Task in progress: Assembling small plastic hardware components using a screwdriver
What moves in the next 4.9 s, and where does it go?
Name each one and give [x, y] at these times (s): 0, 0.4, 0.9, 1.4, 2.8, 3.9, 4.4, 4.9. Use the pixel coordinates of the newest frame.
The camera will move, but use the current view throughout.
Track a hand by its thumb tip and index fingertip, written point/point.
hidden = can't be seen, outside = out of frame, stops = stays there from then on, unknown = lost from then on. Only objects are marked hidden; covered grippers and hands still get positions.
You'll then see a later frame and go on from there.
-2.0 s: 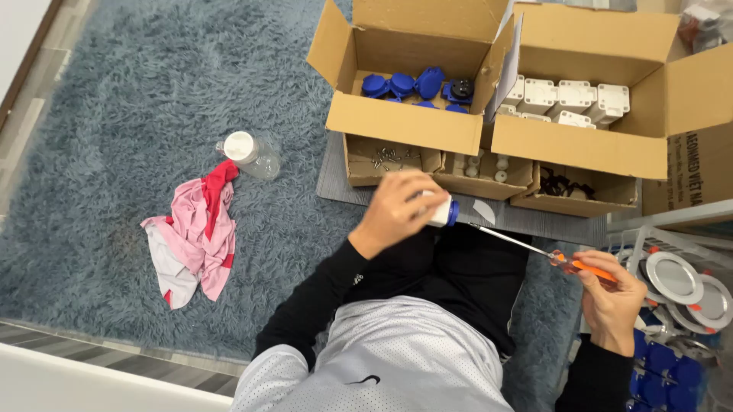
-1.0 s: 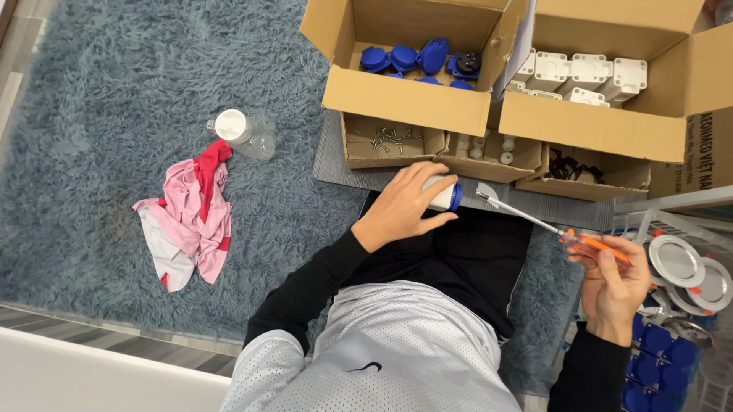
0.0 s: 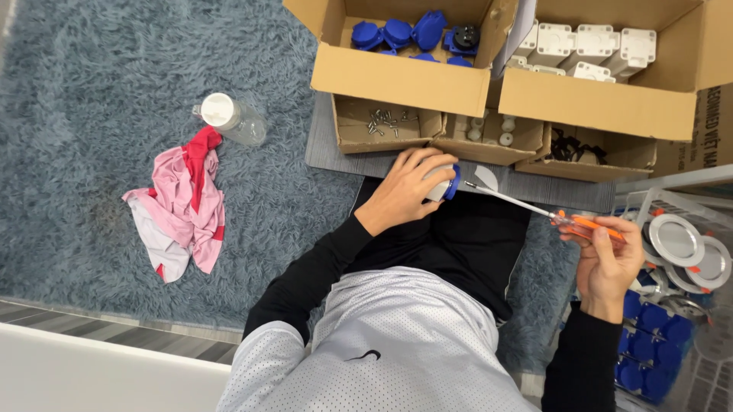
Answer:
orange-handled screwdriver: [557, 217] [551, 220] [543, 219] [538, 216] [528, 220] stops
right hand: [599, 228]/[601, 222] [593, 229]/[594, 222] [582, 226]/[584, 221] [579, 222]/[579, 218] [559, 221]/[551, 217] [549, 236]/[557, 217] [552, 233]/[559, 216] [554, 227]/[556, 213]

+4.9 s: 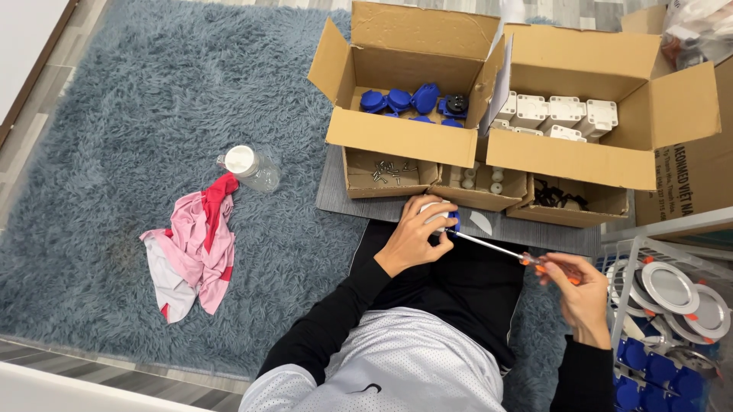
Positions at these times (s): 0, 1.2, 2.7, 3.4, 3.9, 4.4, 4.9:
orange-handled screwdriver: [525, 259] [524, 258] [531, 259] [536, 267] [471, 289] [460, 300] [455, 308]
left hand: [444, 230]/[454, 224] [443, 230]/[454, 224] [456, 233]/[453, 220] [455, 237]/[459, 228] [427, 208]/[426, 199] [405, 182]/[407, 173] [425, 209]/[428, 197]
right hand: [546, 268]/[547, 255] [544, 264]/[544, 256] [560, 269]/[555, 261] [569, 275]/[561, 269] [492, 295]/[488, 288] [473, 314]/[470, 302] [457, 311]/[453, 303]

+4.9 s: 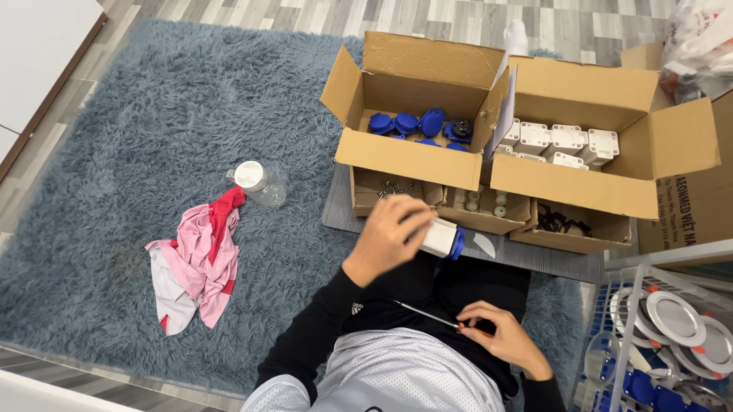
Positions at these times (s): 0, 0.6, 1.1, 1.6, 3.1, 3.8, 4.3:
orange-handled screwdriver: [458, 327] [453, 324] [454, 322] [453, 323] [462, 326] [462, 326] [433, 314]
blue flip-lid socket with black back: [457, 244] [457, 242] [453, 247] [450, 243] [456, 294] [417, 268] [404, 258]
left hand: [431, 227]/[433, 215] [444, 258]/[462, 245] [452, 268]/[464, 242] [458, 265]/[463, 234] [467, 322]/[460, 290] [424, 281]/[415, 256] [388, 253]/[412, 240]
right hand: [460, 331]/[456, 323] [440, 326]/[439, 320] [438, 324]/[439, 320] [438, 324]/[439, 321] [478, 287]/[473, 279] [570, 233]/[571, 223] [434, 321]/[427, 303]

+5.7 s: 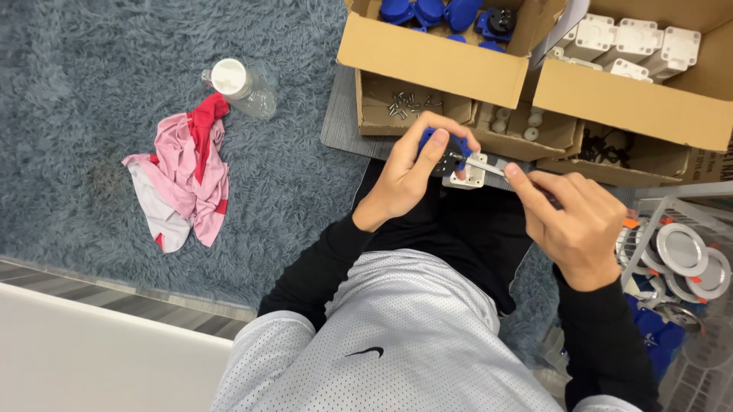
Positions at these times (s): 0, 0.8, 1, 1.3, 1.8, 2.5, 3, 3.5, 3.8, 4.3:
orange-handled screwdriver: [529, 184] [541, 195] [541, 187] [538, 186] [567, 196] [551, 207] [551, 217] [558, 215] stops
blue flip-lid socket with black back: [444, 153] [440, 147] [443, 136] [446, 137] [452, 141] [456, 147] [457, 147] [464, 155] stops
left hand: [447, 136]/[464, 139] [443, 127]/[465, 127] [445, 116]/[470, 119] [452, 119]/[473, 123] [460, 115]/[473, 133] [472, 129]/[483, 124] [466, 126]/[480, 129] [471, 128]/[486, 143] stops
right hand: [524, 175]/[507, 167] [522, 180]/[508, 170] [523, 175]/[513, 161] [523, 169]/[508, 157] [536, 172]/[512, 162] [525, 185]/[510, 177] [526, 193]/[513, 185] [530, 188]/[512, 187] [519, 190]/[509, 188] [534, 190]/[510, 185]

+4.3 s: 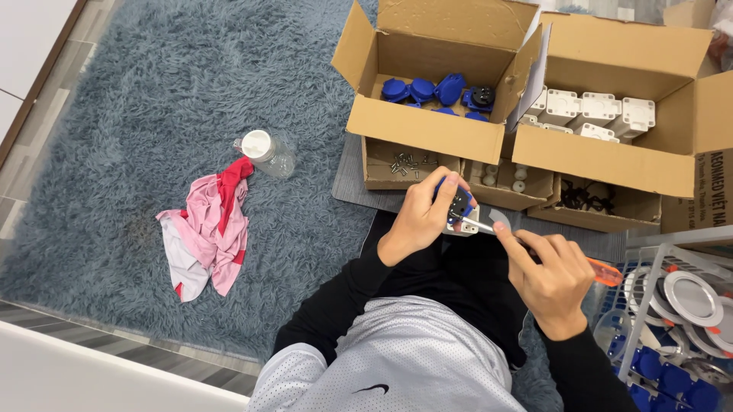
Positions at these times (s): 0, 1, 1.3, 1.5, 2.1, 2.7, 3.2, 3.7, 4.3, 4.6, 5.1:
orange-handled screwdriver: [534, 246] [522, 230] [518, 237] [507, 244] [451, 294] [464, 306] stops
blue flip-lid socket with black back: [456, 203] [444, 182] [444, 192] [439, 201] [433, 219] [462, 241] [465, 252] [467, 249] [468, 253] [468, 252] [470, 258]
left hand: [455, 175]/[470, 191] [443, 161]/[458, 174] [439, 170]/[455, 182] [437, 181]/[452, 189] [425, 198]/[448, 208] [477, 263]/[469, 228] [457, 230]/[476, 221] [456, 226]/[479, 228] [462, 232]/[485, 234] [462, 231]/[486, 233] [459, 248]/[482, 228]
right hand: [520, 231]/[498, 227] [499, 218]/[490, 208] [493, 227]/[485, 215] [486, 239]/[479, 223] [437, 294]/[439, 290] [459, 268]/[497, 237] [450, 263]/[475, 231] [523, 230]/[496, 234] [520, 215]/[497, 228] [527, 235]/[505, 248] [470, 288]/[492, 244]

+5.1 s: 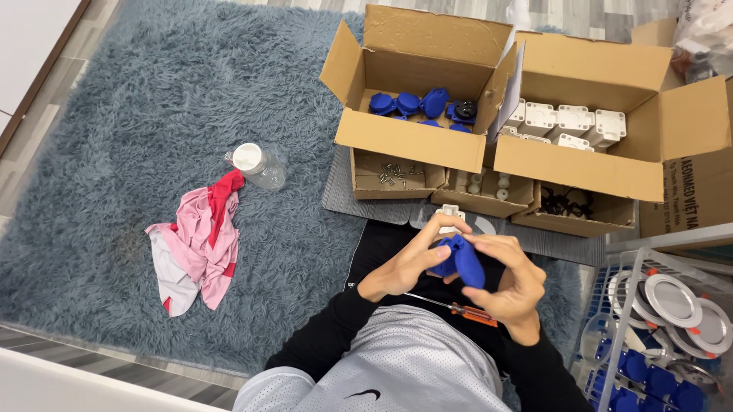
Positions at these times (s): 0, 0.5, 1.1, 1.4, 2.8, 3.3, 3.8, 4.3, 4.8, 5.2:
blue flip-lid socket with black back: [457, 260] [458, 254] [456, 246] [456, 249] [460, 244] [465, 247] [459, 248] [467, 253] [464, 241] [462, 237]
left hand: [446, 251]/[467, 231] [446, 252]/[468, 218] [465, 273]/[465, 221] [466, 268]/[468, 227] [463, 266]/[463, 224] [462, 261]/[473, 236] [454, 272]/[451, 227] [463, 270]/[471, 244] [461, 274]/[466, 219] [461, 261]/[461, 212]
right hand: [458, 289]/[477, 246] [442, 275]/[475, 238] [480, 258]/[484, 225] [474, 261]/[482, 231] [473, 260]/[482, 225] [460, 262]/[477, 223] [516, 252]/[479, 234] [473, 266]/[480, 229] [458, 263]/[481, 222] [449, 259]/[481, 226]

